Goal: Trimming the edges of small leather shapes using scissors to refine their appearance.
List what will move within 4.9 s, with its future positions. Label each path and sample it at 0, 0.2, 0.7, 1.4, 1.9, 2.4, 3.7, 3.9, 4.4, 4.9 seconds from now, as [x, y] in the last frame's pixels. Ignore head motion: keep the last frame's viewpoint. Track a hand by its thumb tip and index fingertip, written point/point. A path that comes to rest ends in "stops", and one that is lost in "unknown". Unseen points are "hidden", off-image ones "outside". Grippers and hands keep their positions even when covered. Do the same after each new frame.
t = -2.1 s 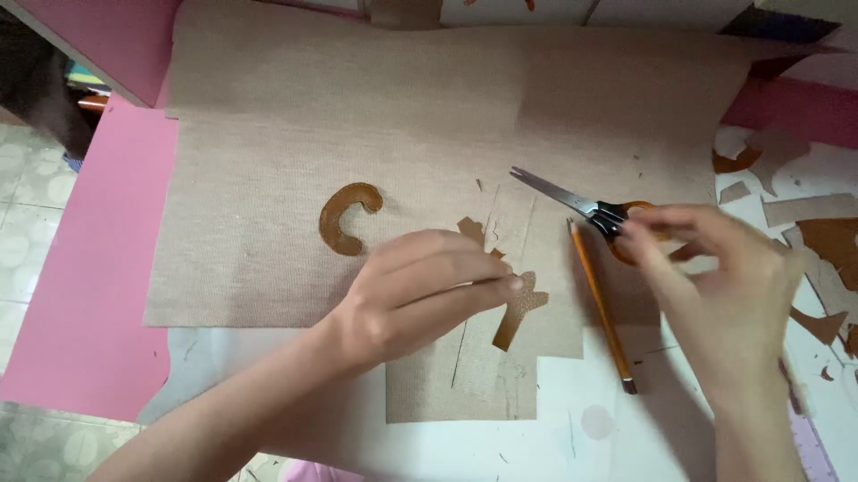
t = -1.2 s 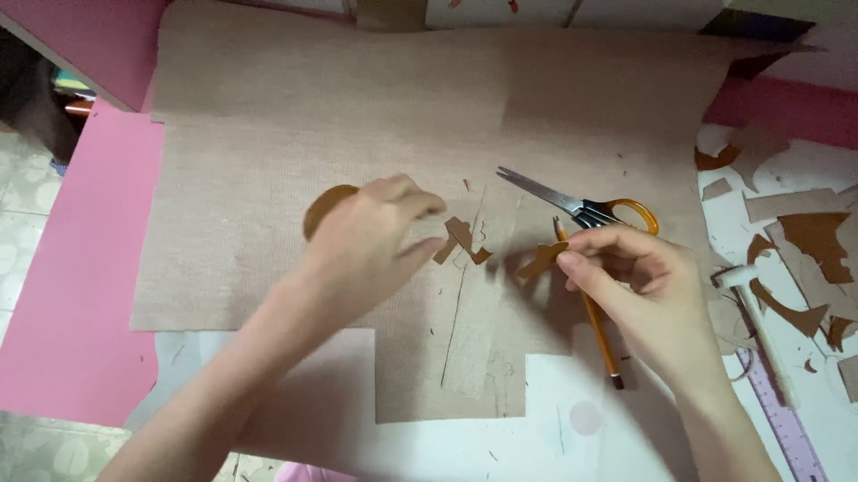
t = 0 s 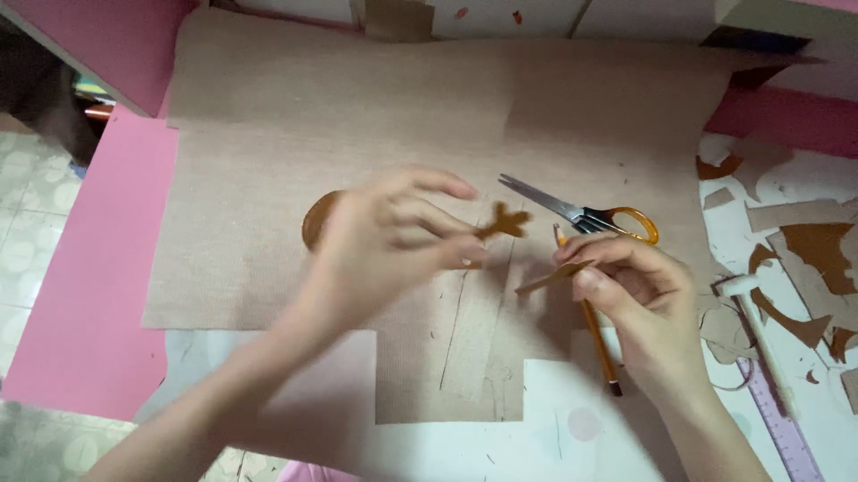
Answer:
brown leather three-lobed cutout with stem: [552, 277] [562, 254] [548, 258] [548, 262] [539, 268] [532, 268] [519, 286] [515, 285] [520, 286] [526, 278]
brown leather three-lobed cutout with stem: [501, 224] [554, 244] hidden hidden hidden hidden hidden hidden hidden hidden
left hand: [481, 254]/[478, 200] [534, 286]/[541, 251] [526, 296]/[532, 269] [529, 311]/[532, 273] [529, 303]/[527, 273] [519, 293]/[519, 278] [511, 278]/[515, 271] [509, 274]/[515, 293] [512, 275]/[521, 275] [519, 305]/[516, 275]
right hand: [577, 274]/[577, 270] [585, 252]/[588, 263] [570, 259]/[582, 263] [569, 260]/[592, 261] [558, 269]/[579, 270] [547, 275]/[571, 250] [531, 295]/[555, 262] [528, 303]/[544, 264] [539, 293]/[551, 265] [540, 281]/[556, 261]

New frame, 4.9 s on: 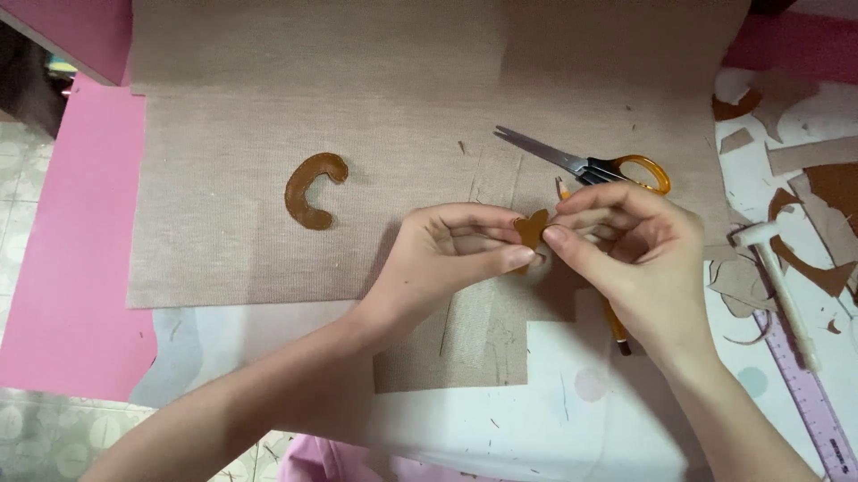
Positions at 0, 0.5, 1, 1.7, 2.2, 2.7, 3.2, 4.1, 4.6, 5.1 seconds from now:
left hand: [524, 262]/[520, 230] [518, 245]/[544, 252] [521, 256]/[543, 262] [519, 252]/[523, 241] [521, 261]/[534, 244] [526, 272]/[533, 250] [526, 268]/[537, 251] [527, 265]/[533, 251] [525, 264]/[529, 249] [521, 250]/[524, 248]
right hand: [546, 235]/[563, 212] [557, 228]/[569, 204] [558, 235]/[562, 212] [547, 231]/[550, 218] [554, 222]/[558, 215] [555, 222]/[560, 219] [555, 222]/[560, 217] [548, 228]/[550, 221] [548, 229]/[551, 222] [554, 221]/[538, 223]

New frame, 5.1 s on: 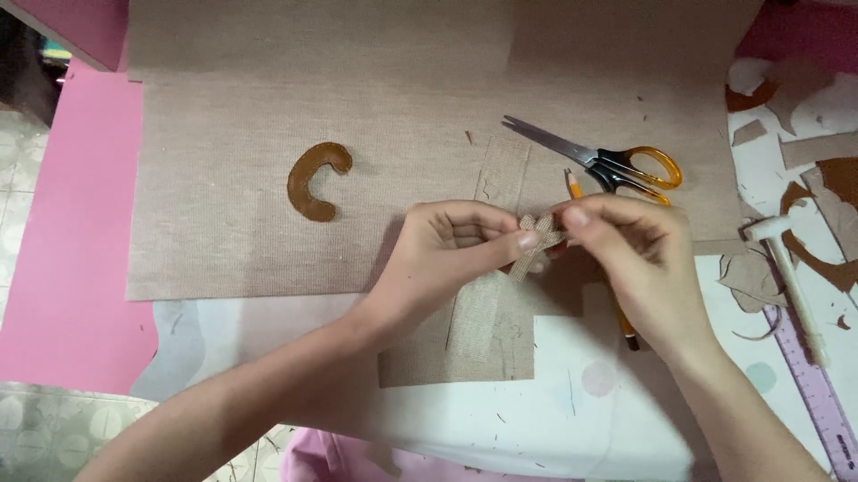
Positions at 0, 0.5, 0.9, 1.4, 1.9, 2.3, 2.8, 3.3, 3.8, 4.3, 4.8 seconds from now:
brown leather three-lobed cutout with stem: [536, 241] [532, 237] [530, 239] [535, 240] [535, 241] [534, 248] [554, 248] [550, 226] stops
left hand: [531, 243]/[534, 242] [528, 242]/[523, 242] [525, 236]/[529, 234] [536, 250]/[535, 242] [535, 250]/[536, 237] [534, 253]/[536, 238] [540, 270]/[575, 271] [533, 246]/[555, 249] stops
right hand: [565, 214]/[547, 216] [547, 234]/[551, 242] [543, 237]/[546, 240] [547, 235]/[549, 233] [553, 228]/[555, 231] [553, 228]/[554, 231] [571, 222]/[570, 223] [584, 217]/[574, 216] [566, 227]/[569, 228] [563, 229]/[572, 233] [569, 224]/[574, 235]

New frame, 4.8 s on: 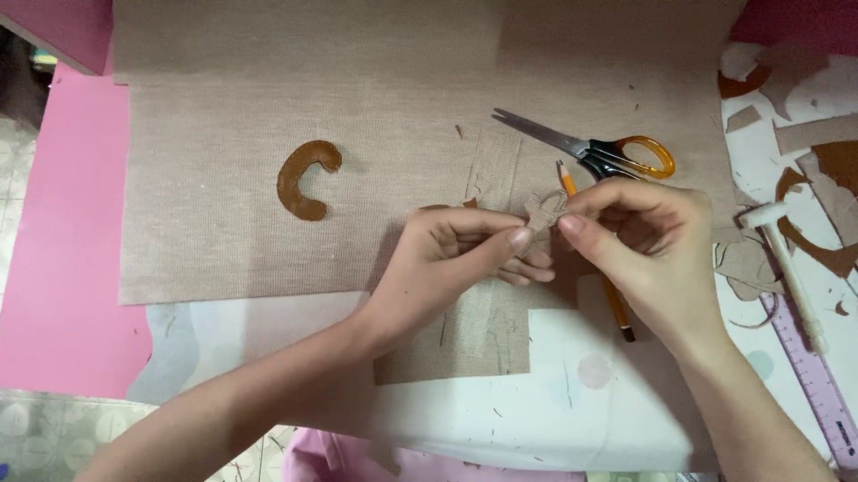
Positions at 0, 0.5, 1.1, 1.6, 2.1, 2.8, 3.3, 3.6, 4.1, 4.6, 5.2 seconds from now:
brown leather three-lobed cutout with stem: hidden hidden hidden hidden hidden hidden hidden hidden [511, 273] [485, 339] [521, 336]
brown leather three-lobed cutout with stem: [542, 218] [545, 218] [539, 222] [546, 222] [544, 222] [523, 242] [513, 232] [517, 238] [508, 273] [482, 336] [518, 336]
left hand: [523, 239]/[543, 238] [528, 248]/[547, 240] [527, 247]/[544, 240] [527, 256]/[553, 241] [525, 258]/[547, 234] [519, 242]/[525, 236] [509, 232]/[509, 229] [518, 239]/[515, 242] [512, 267]/[533, 278] [486, 332]/[479, 354] [532, 326]/[546, 339]
right hand: [560, 217]/[565, 227] [565, 214]/[566, 223] [553, 222]/[560, 222] [557, 211]/[567, 225] [556, 212]/[567, 228] [530, 240]/[540, 244] [543, 237]/[541, 233] [534, 238]/[541, 249] [544, 291]/[533, 278] [546, 374]/[512, 366] [532, 316]/[537, 307]

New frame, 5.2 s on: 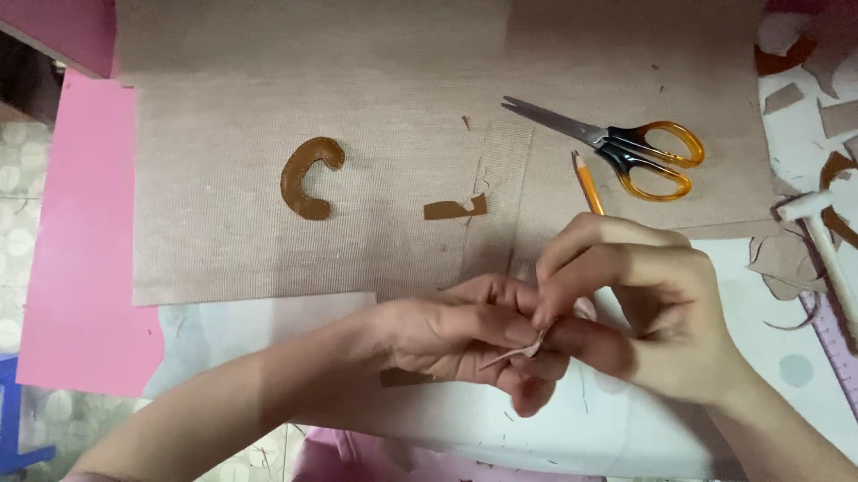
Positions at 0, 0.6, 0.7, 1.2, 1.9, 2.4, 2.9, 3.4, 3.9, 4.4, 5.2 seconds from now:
brown leather three-lobed cutout with stem: [527, 348] [541, 248] [540, 246] [531, 232] [539, 234] [542, 234] [556, 246] [553, 240] [544, 252] stops
left hand: [539, 338]/[555, 351] [536, 251]/[540, 233] [534, 250]/[537, 230] [520, 232]/[522, 220] [528, 241]/[530, 221] [532, 256]/[538, 247] [536, 266]/[565, 261] [543, 261]/[549, 224] [529, 242]/[540, 233] [519, 231]/[538, 228] [523, 240]/[530, 240]
right hand: [539, 328]/[544, 318] [557, 230]/[563, 239] [554, 226]/[561, 235] [555, 234]/[554, 227] [558, 226]/[562, 229] [562, 229]/[558, 214] [569, 227]/[572, 224] [563, 224]/[569, 230] [552, 237]/[560, 240] [557, 234]/[565, 234] [580, 216]/[561, 217]

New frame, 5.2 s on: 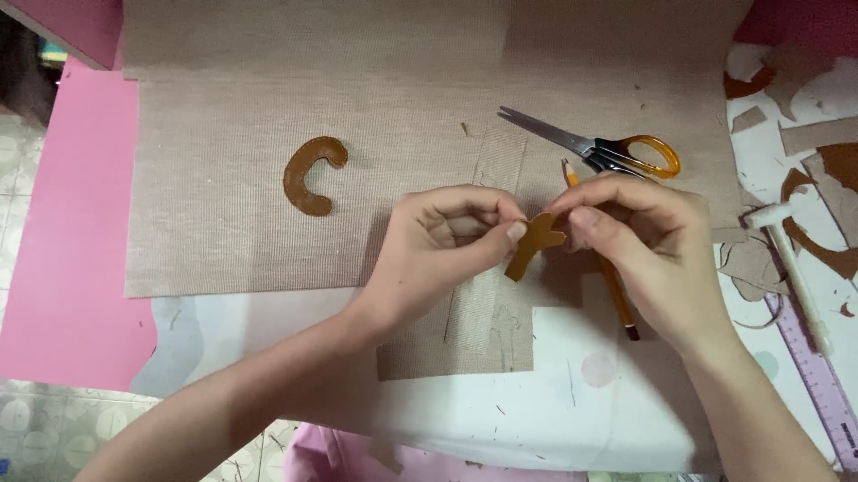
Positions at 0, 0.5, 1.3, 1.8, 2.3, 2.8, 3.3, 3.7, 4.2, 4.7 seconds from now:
brown leather three-lobed cutout with stem: [535, 241] [548, 240] [545, 254] [542, 265] [535, 258] [530, 242] [530, 250] [552, 253] [544, 228] [543, 241]
brown leather three-lobed cutout with stem: hidden hidden [554, 299] hidden hidden hidden hidden hidden hidden [537, 242]
left hand: [521, 231]/[527, 230] [512, 244]/[521, 263] [530, 314]/[525, 325] [521, 255]/[524, 241] [529, 251]/[532, 246] [522, 242]/[525, 239] [522, 242]/[529, 232] [538, 262]/[574, 275] [530, 249]/[546, 250] [522, 225]/[566, 264]
right hand: [572, 211]/[553, 213] [562, 241]/[560, 234] [568, 312]/[598, 320] [591, 257]/[576, 225] [543, 243]/[557, 245] [540, 238]/[545, 231] [543, 227]/[547, 231] [567, 225]/[563, 223] [562, 206]/[567, 214] [568, 216]/[558, 206]

